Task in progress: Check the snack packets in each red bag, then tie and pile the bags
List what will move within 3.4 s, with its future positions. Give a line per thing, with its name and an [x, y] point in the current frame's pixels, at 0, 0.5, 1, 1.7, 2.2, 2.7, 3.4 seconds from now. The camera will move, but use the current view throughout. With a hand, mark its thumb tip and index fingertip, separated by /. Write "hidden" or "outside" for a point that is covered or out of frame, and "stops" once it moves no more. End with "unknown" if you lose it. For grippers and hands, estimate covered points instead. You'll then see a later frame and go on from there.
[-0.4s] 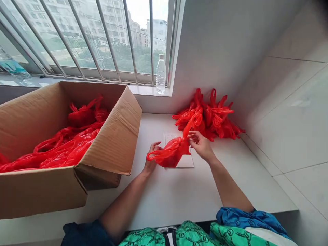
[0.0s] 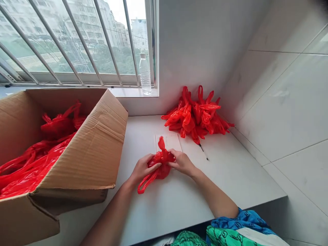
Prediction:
knotted red plastic bag: [161, 164] [170, 151] [165, 156] [166, 158] [167, 158] [168, 156] [167, 154]
left hand: [160, 162]/[159, 158] [158, 156]/[159, 153] [150, 151]/[149, 146] [148, 154]/[151, 149] [158, 165]/[163, 150] [167, 165]/[167, 150] [168, 165]/[167, 150]
right hand: [167, 161]/[166, 154] [175, 153]/[179, 151] [181, 154]/[183, 155] [177, 151]/[179, 154] [173, 162]/[175, 155] [166, 163]/[169, 148] unknown

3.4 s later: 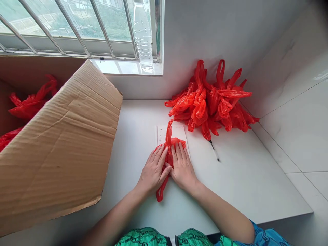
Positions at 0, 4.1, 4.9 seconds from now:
knotted red plastic bag: [199, 108] [199, 108] [205, 114]
left hand: [169, 166]/[169, 148] [158, 207]/[161, 209] [164, 176]/[166, 177]

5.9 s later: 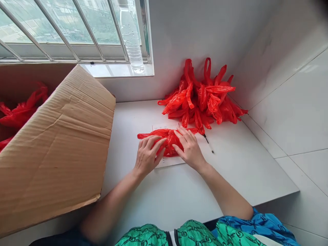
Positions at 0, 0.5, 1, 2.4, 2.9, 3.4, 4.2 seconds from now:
knotted red plastic bag: [168, 142] [167, 143] [167, 149] [172, 152] [173, 155] [172, 158] [176, 160]
left hand: [163, 149]/[165, 138] [168, 155]/[166, 139] [160, 147]/[159, 136] [159, 153]/[158, 153] [174, 150]/[174, 135] [177, 155]/[175, 137] [173, 159]/[171, 159]
right hand: [176, 145]/[174, 131] [168, 150]/[169, 134] [174, 144]/[175, 136] [184, 140]/[181, 136] [174, 154]/[174, 136] [169, 158]/[172, 139] [185, 150]/[178, 147]

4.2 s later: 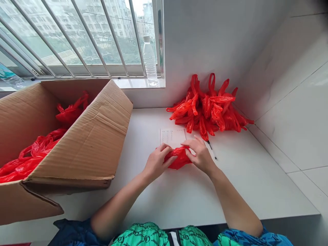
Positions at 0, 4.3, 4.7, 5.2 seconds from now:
knotted red plastic bag: hidden [191, 100] [191, 101] [191, 111]
left hand: [175, 156]/[173, 156] [158, 187]/[165, 187] [168, 176]/[172, 178] [165, 170]/[170, 172]
right hand: [186, 149]/[180, 146] [202, 105]/[197, 107] [191, 93]/[190, 100] [198, 105]/[199, 98]

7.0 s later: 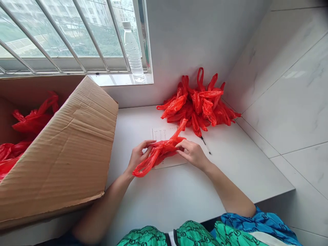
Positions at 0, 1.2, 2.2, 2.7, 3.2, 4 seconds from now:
left hand: [154, 148]/[156, 144] [167, 155]/[169, 141] stops
right hand: [178, 151]/[177, 151] [168, 152]/[169, 138] unknown

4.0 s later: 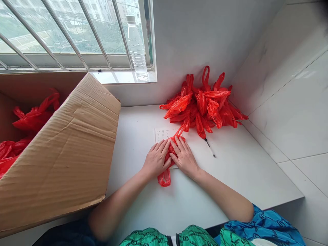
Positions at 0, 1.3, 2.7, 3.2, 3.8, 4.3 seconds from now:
knotted red plastic bag: [170, 153] [170, 154] hidden [33, 137] [8, 120] [123, 184]
right hand: [171, 154]/[171, 140] [171, 154]/[171, 140] [177, 156]/[175, 153] [179, 158]/[178, 153] [179, 158]/[178, 152] [138, 172]/[139, 158]

